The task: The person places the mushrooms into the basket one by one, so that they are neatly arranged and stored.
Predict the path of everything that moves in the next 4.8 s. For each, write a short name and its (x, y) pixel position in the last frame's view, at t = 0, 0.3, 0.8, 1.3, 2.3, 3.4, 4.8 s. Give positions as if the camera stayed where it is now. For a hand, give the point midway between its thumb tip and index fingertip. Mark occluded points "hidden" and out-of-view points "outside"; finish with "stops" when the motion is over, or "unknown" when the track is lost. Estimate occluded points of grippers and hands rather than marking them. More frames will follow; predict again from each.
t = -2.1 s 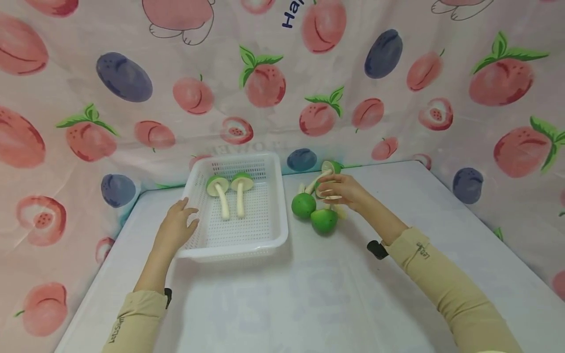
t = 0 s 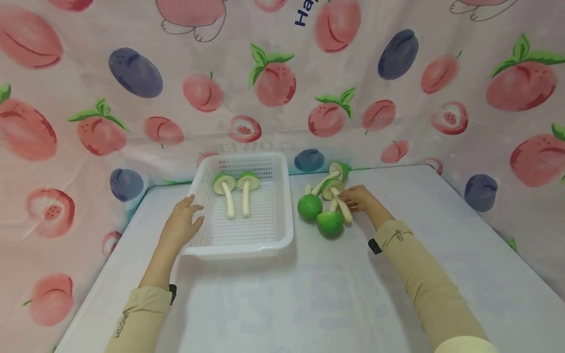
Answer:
green-capped toy mushroom: (337, 198) (337, 197) (338, 196) (339, 191) (340, 186) (311, 175) (278, 170)
right hand: (342, 194) (341, 195) (341, 196) (342, 193) (343, 186) (314, 177) (282, 169)

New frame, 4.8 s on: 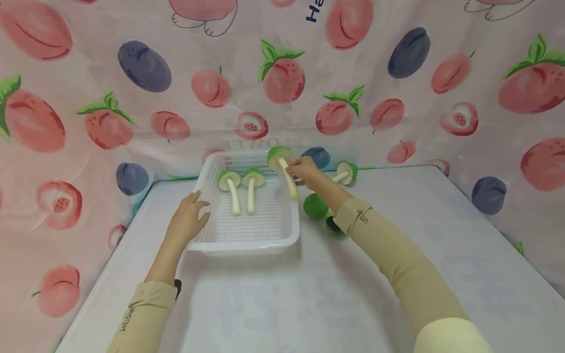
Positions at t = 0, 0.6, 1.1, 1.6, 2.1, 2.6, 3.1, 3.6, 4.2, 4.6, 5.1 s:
green-capped toy mushroom: (285, 168) (272, 162) (265, 157) (259, 158) (266, 169) (268, 182) (269, 187) (268, 186) (269, 189) (270, 189) (271, 195)
right hand: (288, 167) (275, 163) (269, 159) (263, 161) (271, 173) (275, 180) (273, 184) (274, 181) (269, 184) (266, 181) (253, 173)

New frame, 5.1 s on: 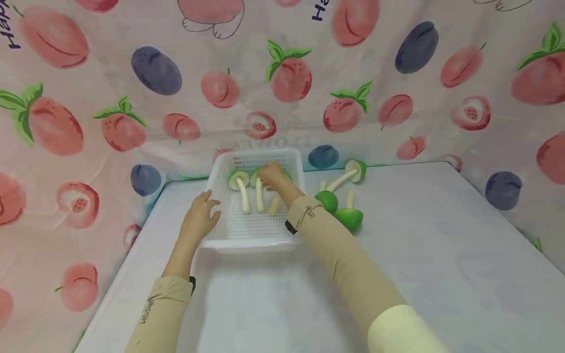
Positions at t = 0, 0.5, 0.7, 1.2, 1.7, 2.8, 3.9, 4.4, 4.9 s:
right hand: (262, 172) (248, 167) (247, 165) (247, 167) (258, 175) (320, 188) (358, 201) (356, 208) (352, 214)

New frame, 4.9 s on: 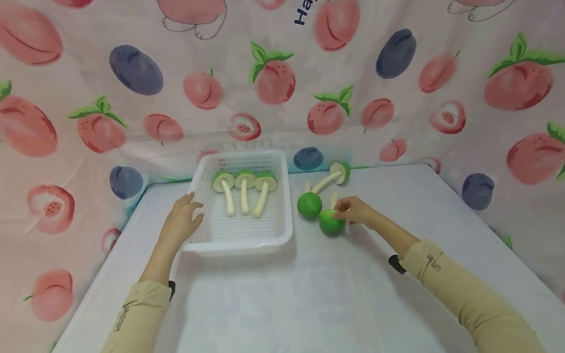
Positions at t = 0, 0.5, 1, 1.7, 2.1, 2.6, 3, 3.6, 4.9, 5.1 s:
green-capped toy mushroom: (332, 218) (333, 217) (333, 208) (321, 199) (308, 194) (290, 191) (270, 190) (248, 188) (219, 190) (216, 193)
right hand: (335, 215) (336, 213) (339, 204) (334, 196) (325, 193) (309, 193) (293, 193) (264, 188) (224, 191) (220, 192)

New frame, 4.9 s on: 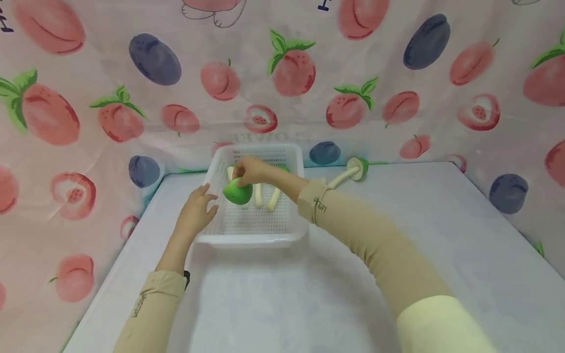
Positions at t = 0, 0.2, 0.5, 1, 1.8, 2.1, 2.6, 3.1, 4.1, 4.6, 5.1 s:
green-capped toy mushroom: (237, 187) (233, 189) (232, 190) (232, 204) (235, 211) stops
right hand: (239, 185) (235, 186) (232, 187) (232, 200) (232, 209) (230, 209) (229, 210) (233, 208) (233, 208) (232, 208) (241, 201)

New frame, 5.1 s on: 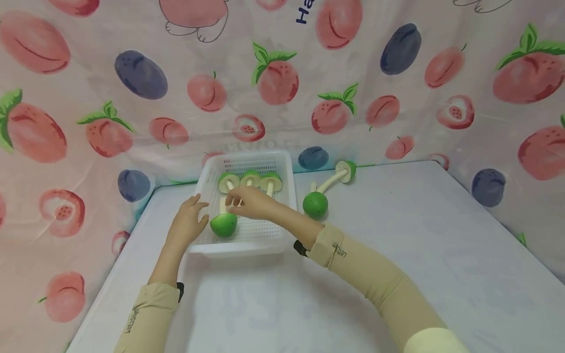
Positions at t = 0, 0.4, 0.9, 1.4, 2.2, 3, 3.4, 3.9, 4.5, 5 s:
right hand: (231, 208) (246, 203) (275, 200) (301, 196) (312, 198) (312, 202) (311, 203) (313, 198) stops

